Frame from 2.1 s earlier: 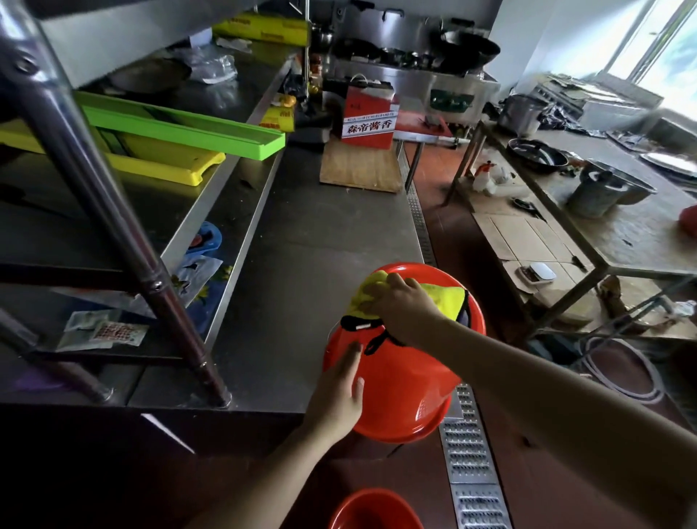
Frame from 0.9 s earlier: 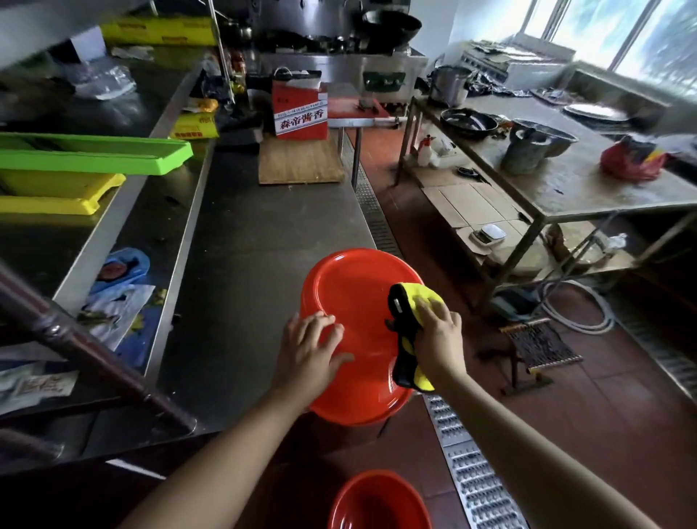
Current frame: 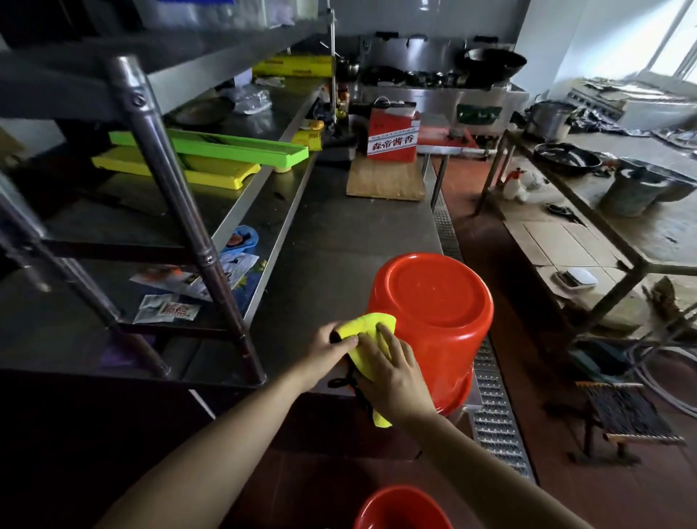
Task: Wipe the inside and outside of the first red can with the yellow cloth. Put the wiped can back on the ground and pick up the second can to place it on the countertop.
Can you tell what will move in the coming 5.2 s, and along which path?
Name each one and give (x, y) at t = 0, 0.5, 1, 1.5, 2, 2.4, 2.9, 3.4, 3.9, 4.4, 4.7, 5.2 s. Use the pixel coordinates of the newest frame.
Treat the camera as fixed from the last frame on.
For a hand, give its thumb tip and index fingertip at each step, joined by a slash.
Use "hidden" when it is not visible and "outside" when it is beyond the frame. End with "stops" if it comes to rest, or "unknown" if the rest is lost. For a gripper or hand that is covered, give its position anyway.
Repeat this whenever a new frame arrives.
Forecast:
red plastic bucket: (428, 330) (428, 330) (428, 330) (428, 330) (428, 330) (420, 334) (447, 332) (440, 380) (436, 407) (428, 448) (402, 476) outside
yellow cloth with black trim: (368, 354) (319, 383) (311, 365) stops
left hand: (359, 337)/(357, 326) (312, 360)/(318, 343) (283, 337)/(290, 321) (307, 287)/(305, 287) (401, 284)/(376, 256) (412, 304)/(382, 286) (404, 294)/(388, 290) (431, 381)/(397, 353) (442, 397)/(423, 323) (447, 460)/(441, 410) outside/(391, 525) outside
right hand: (359, 373)/(364, 336) (345, 358)/(343, 347) (332, 338)/(322, 326) (336, 275)/(336, 270) (441, 296)/(468, 263) (455, 310)/(496, 286) (527, 299)/(514, 309) (477, 379)/(484, 335) (453, 462)/(481, 394) (539, 416)/(532, 424) (482, 435)/(488, 444) (346, 466)/(362, 482)

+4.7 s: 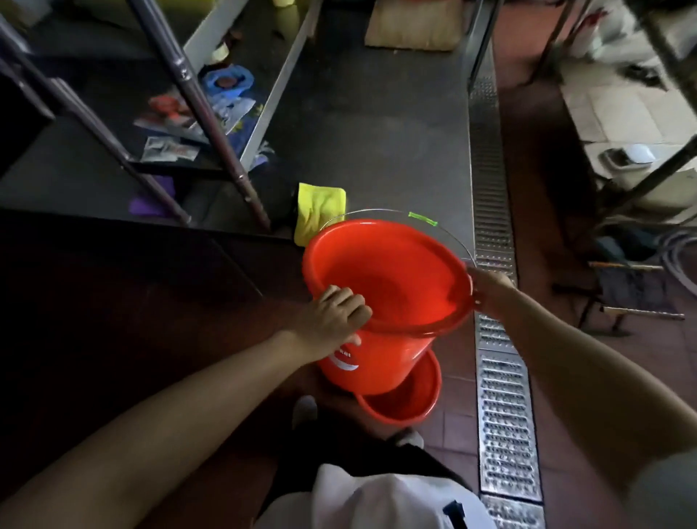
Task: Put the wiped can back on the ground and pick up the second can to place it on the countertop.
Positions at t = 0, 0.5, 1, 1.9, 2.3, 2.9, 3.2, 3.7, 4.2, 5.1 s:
red plastic bucket: (383, 303) (292, 365) (248, 370) (285, 349) (292, 335) (301, 336) stops
red plastic bucket: (405, 395) (405, 395) (405, 395) (405, 395) (405, 395) (405, 395) (405, 395) (395, 379) (390, 384) (430, 349)
left hand: (353, 346)/(358, 317) (246, 410)/(257, 378) (188, 426)/(204, 400) (262, 337)/(267, 335) (275, 328)/(276, 327) (281, 364)/(284, 357) (299, 359)/(302, 356) (359, 361)/(354, 358) (356, 361)/(350, 367) (360, 308)/(362, 325)
right hand: (457, 270)/(462, 278) (327, 279)/(339, 291) (237, 352)/(241, 360) (284, 339)/(286, 342) (296, 333)/(296, 329) (305, 368)/(306, 364) (334, 374)/(333, 373) (404, 393)/(409, 388) (436, 376)/(442, 376) (520, 370)/(521, 378)

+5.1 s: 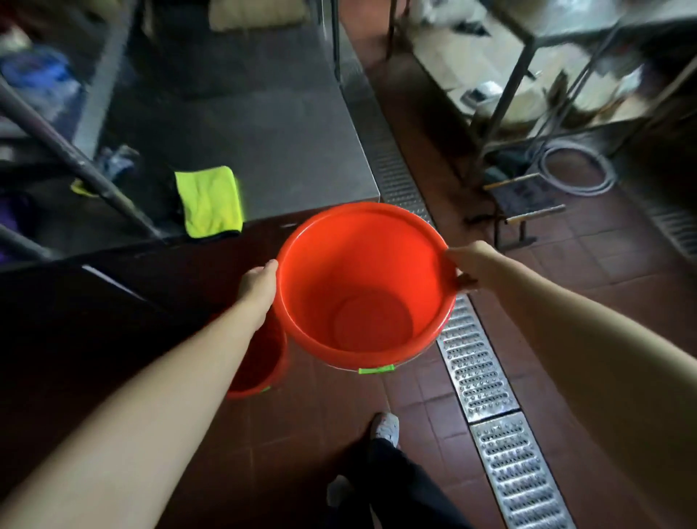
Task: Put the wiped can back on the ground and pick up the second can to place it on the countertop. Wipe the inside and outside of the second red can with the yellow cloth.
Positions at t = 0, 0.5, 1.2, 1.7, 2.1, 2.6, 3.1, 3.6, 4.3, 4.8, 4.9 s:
red plastic bucket: (366, 286) (339, 175) (297, 86) (288, 90) (301, 88) (301, 88) (301, 88) (301, 88) (301, 88) (283, 88) (286, 89)
yellow cloth with black trim: (209, 202) (209, 202) (209, 202) (209, 202) (209, 202) (208, 203) (235, 224) (208, 211) (257, 107) (313, 138) (315, 150)
left hand: (274, 261)/(283, 280) (146, 75)/(182, 111) (184, 33)/(206, 61) (184, 40)/(203, 64) (144, 53)/(147, 61) (142, 169)/(156, 184) (194, 212)/(193, 200) (162, 191)/(147, 178) (172, 16)/outside (263, 87)/(257, 82) (264, 88)/(256, 74)
right hand: (446, 261)/(449, 266) (482, 52)/(490, 64) (375, 28)/(376, 34) (348, 22)/(349, 31) outside (176, 157)/(178, 153) (209, 178)/(228, 173) (152, 156)/(167, 160) outside (303, 55)/(303, 15) (272, 62)/(280, 53)

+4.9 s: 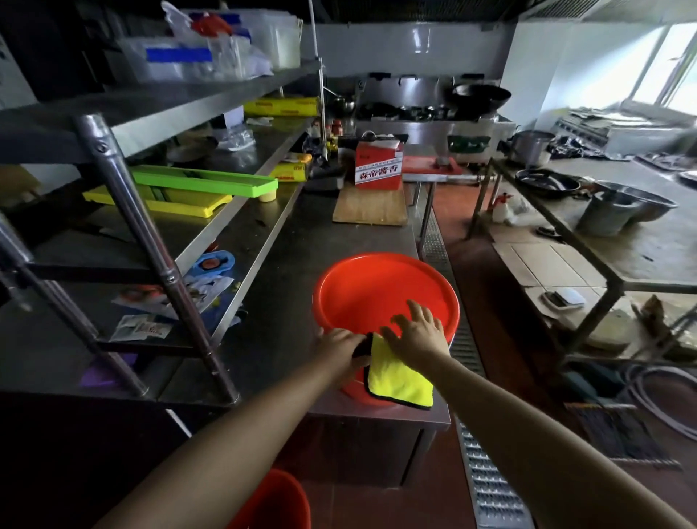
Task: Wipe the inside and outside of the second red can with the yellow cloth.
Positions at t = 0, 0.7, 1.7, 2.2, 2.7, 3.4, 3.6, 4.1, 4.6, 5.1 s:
red plastic bucket: (383, 316) (389, 322) (387, 327) (379, 329) (374, 327) (382, 325) (380, 326) (382, 327) (384, 324) (388, 323)
yellow cloth with black trim: (396, 372) (410, 378) (422, 378) (423, 369) (428, 359) (433, 356) (429, 364) (433, 362) (437, 353) (442, 351)
left hand: (371, 354)/(367, 333) (334, 339)/(351, 329) (331, 351)/(346, 343) (339, 361)/(348, 353) (340, 363)/(347, 353) (346, 352)/(353, 337) (357, 365)/(364, 353) (351, 355)/(360, 346) (341, 349)/(350, 339) (346, 346)/(354, 334)
right hand: (383, 328)/(389, 314) (360, 373)/(366, 342) (368, 375)/(370, 346) (380, 381)/(382, 350) (393, 373)/(388, 346) (394, 366)/(394, 343) (391, 374)/(389, 348) (400, 372)/(394, 346) (407, 363)/(400, 340) (413, 360)/(406, 337)

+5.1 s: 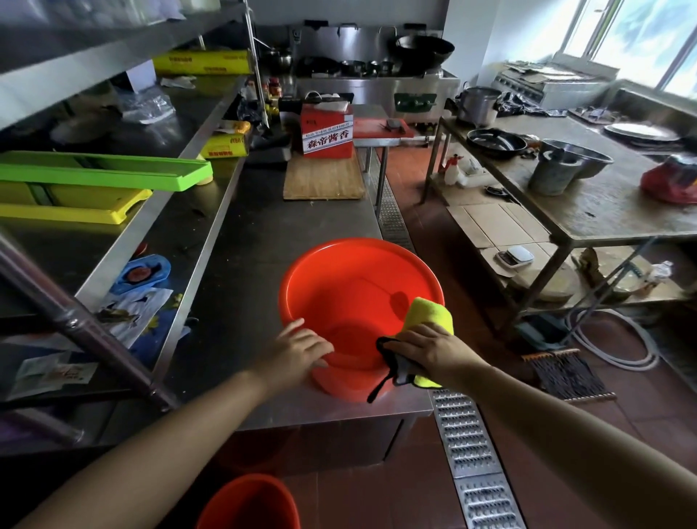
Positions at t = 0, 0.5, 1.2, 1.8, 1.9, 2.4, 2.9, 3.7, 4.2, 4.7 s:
red plastic bucket: (360, 316) (361, 310) (372, 301) (379, 339) (388, 348) (398, 357) (403, 362) (389, 350) (399, 357) (409, 349)
yellow cloth with black trim: (420, 340) (427, 331) (428, 331) (434, 410) (434, 421) (423, 422) (428, 440) (405, 427) (391, 400) (399, 371)
left hand: (321, 362)/(329, 347) (315, 348)/(321, 331) (329, 338)/(335, 312) (355, 449)/(343, 434) (339, 462)/(339, 458) (375, 473)/(355, 446) (355, 471)/(343, 450) (340, 459)/(327, 438) (349, 450)/(337, 433) (352, 435)/(349, 424)
right hand: (398, 368)/(387, 341) (405, 357)/(395, 333) (397, 350)/(389, 327) (396, 430)/(394, 423) (394, 434)/(390, 425) (428, 496)/(403, 451) (386, 428)/(392, 448) (370, 428)/(370, 398) (364, 397)/(362, 377) (383, 372)/(376, 367)

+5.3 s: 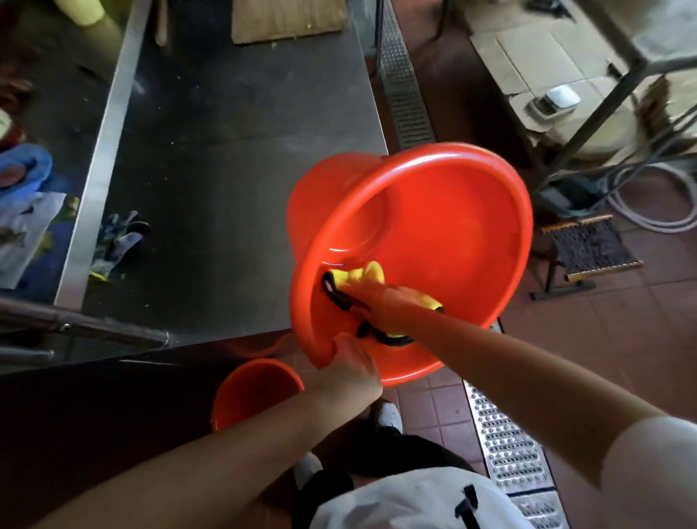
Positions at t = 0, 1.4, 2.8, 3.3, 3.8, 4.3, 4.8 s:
red plastic bucket: (406, 260) (398, 260) (365, 267) (362, 251) (371, 256) (392, 265) (398, 253)
yellow cloth with black trim: (376, 297) (383, 311) (419, 343) (404, 345) (397, 341) (386, 333) (413, 288)
left hand: (339, 377)/(329, 357) (335, 386)/(319, 364) (283, 365)/(278, 331) (350, 379)/(329, 331) (326, 384)/(301, 360) (343, 400)/(311, 363) (360, 393)/(327, 366)
right hand: (356, 304)/(344, 279) (357, 312)/(350, 290) (410, 382)/(389, 345) (371, 377)/(361, 329) (345, 344)/(351, 312) (360, 339)/(354, 304) (384, 296)/(382, 272)

